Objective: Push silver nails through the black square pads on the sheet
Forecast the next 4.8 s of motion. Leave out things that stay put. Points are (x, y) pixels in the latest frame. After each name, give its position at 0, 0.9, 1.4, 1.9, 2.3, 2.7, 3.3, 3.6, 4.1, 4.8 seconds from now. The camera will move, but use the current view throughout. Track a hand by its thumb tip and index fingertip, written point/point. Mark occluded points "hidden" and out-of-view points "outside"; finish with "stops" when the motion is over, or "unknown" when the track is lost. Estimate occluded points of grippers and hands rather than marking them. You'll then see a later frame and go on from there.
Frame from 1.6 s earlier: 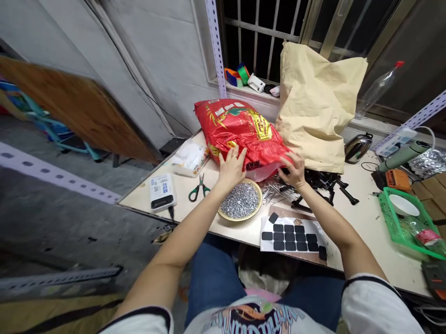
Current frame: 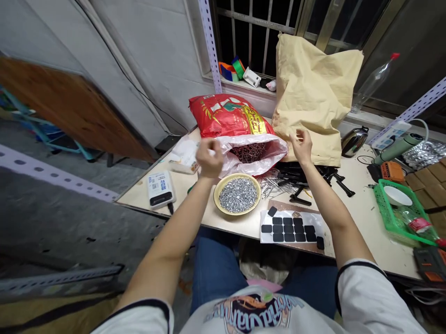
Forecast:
bunch of black plastic parts: hidden hidden hidden hidden hidden hidden (291, 197) (295, 188) (300, 184) (312, 198)
right hand: (287, 137)/(293, 134) (338, 234)/(335, 237) (324, 235)/(321, 236) (321, 238)/(318, 238) (315, 199)/(312, 196) (312, 198)/(308, 195) (332, 201)/(330, 194) (323, 202)/(324, 195) (335, 205)/(331, 202) (324, 207)/(325, 199)

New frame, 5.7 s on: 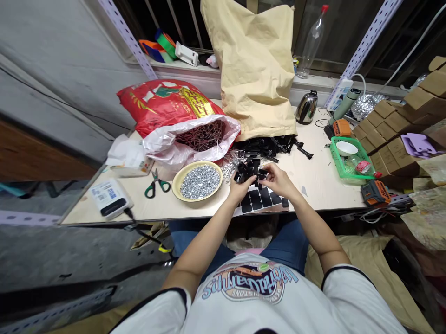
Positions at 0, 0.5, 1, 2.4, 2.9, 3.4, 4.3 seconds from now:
bunch of black plastic parts: (247, 171) (245, 175) (222, 178) (241, 181) (245, 189) (235, 184) (234, 178)
left hand: (256, 175)/(249, 172) (256, 185)/(250, 178) (235, 179)/(233, 172) (254, 186)/(247, 168) (253, 194)/(249, 176) (251, 187)/(243, 171) (248, 180)/(244, 171)
right hand: (260, 181)/(262, 172) (248, 178)/(248, 160) (278, 171)/(275, 169) (294, 154)/(296, 152) (265, 169)/(266, 157) (263, 161)/(260, 160) (245, 157)/(242, 149)

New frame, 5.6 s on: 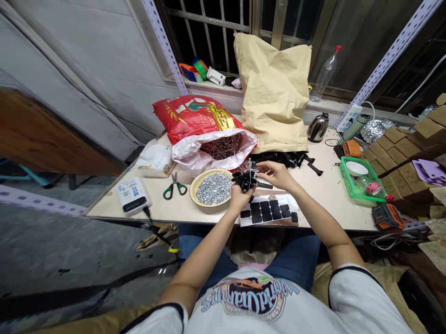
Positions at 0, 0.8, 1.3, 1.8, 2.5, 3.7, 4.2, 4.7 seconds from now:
bunch of black plastic parts: (245, 179) (244, 172) (244, 161) (245, 166) (280, 222) (258, 188) (243, 178) (248, 177)
left hand: (256, 183)/(252, 183) (256, 177)/(251, 177) (255, 164)/(251, 165) (258, 169)/(253, 172) (289, 236)/(287, 230) (269, 192)/(266, 179) (257, 178)/(251, 172) (262, 178)/(255, 168)
right hand: (256, 170)/(253, 165) (277, 171)/(275, 170) (273, 167)/(272, 167) (270, 179)/(272, 185) (280, 175)/(279, 179) (274, 187)/(270, 185) (272, 173)/(270, 169) (274, 175)/(271, 176)

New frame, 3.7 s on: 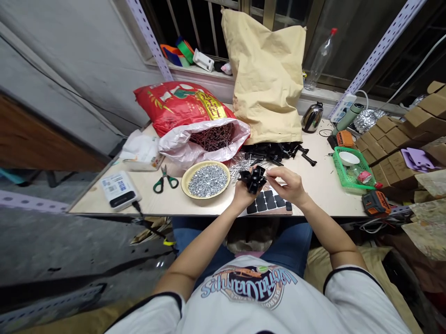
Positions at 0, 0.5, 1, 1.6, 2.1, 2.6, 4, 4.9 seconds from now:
bunch of black plastic parts: (253, 179) (237, 169) (242, 168) (245, 167) (242, 164) (236, 163) (256, 176) (260, 180)
left hand: (264, 182)/(261, 170) (252, 168)/(245, 163) (257, 168)/(250, 158) (255, 172)/(251, 168) (252, 168)/(248, 167) (249, 167)/(244, 168) (253, 177)/(256, 161) (261, 179)/(263, 164)
right hand: (268, 177)/(264, 174) (266, 164)/(265, 159) (269, 167)/(266, 167) (253, 164)/(254, 167) (250, 156)/(250, 153) (268, 168)/(265, 166) (254, 180)/(257, 187) (267, 177)/(266, 182)

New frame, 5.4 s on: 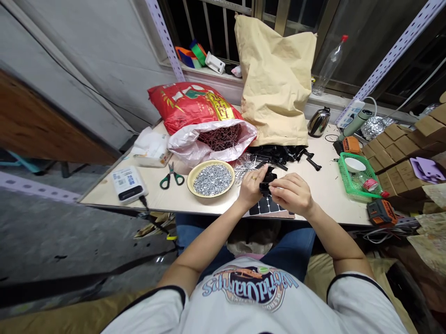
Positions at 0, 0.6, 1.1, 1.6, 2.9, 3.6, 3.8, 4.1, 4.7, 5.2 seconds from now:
bunch of black plastic parts: (267, 181) (268, 181) (249, 166) (253, 166) (263, 168) (260, 161) (283, 164) (284, 168) (285, 162) (285, 157)
left hand: (264, 180)/(268, 165) (265, 180)/(269, 166) (263, 170)/(260, 167) (265, 165)/(259, 165) (271, 176)/(266, 167) (272, 170)/(264, 166) (288, 176)/(280, 164) (289, 174)/(280, 166) (295, 172)/(287, 163) (295, 167)/(287, 159)
right hand: (271, 190)/(269, 195) (269, 190)/(266, 192) (280, 175)/(278, 170) (261, 179)/(263, 171) (271, 176)/(270, 164) (282, 173)/(278, 170) (293, 168)/(293, 159) (302, 168)/(300, 163) (299, 175)/(296, 170) (300, 176)/(297, 173)

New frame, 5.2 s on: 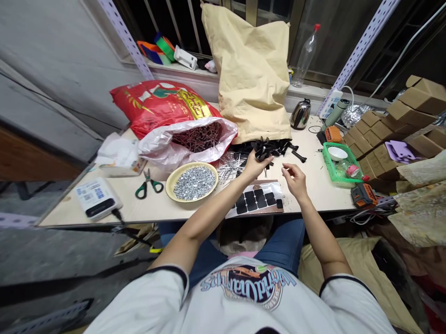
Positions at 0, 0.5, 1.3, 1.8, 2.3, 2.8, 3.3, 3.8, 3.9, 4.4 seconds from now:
bunch of black plastic parts: (263, 151) (267, 154) (267, 156) (268, 151) (269, 158) (269, 165) stops
left hand: (276, 161)/(268, 154) (278, 158)/(273, 157) (277, 162)/(272, 157) (279, 151)/(274, 152) unknown
right hand: (282, 169)/(280, 166) (284, 170)/(282, 169) (285, 171)/(283, 173) (289, 162)/(282, 158) (277, 178)/(277, 181) (273, 176)/(270, 176) (257, 182)/(259, 183) (260, 167)/(252, 168) (260, 165)/(250, 165) (224, 181)/(227, 184)

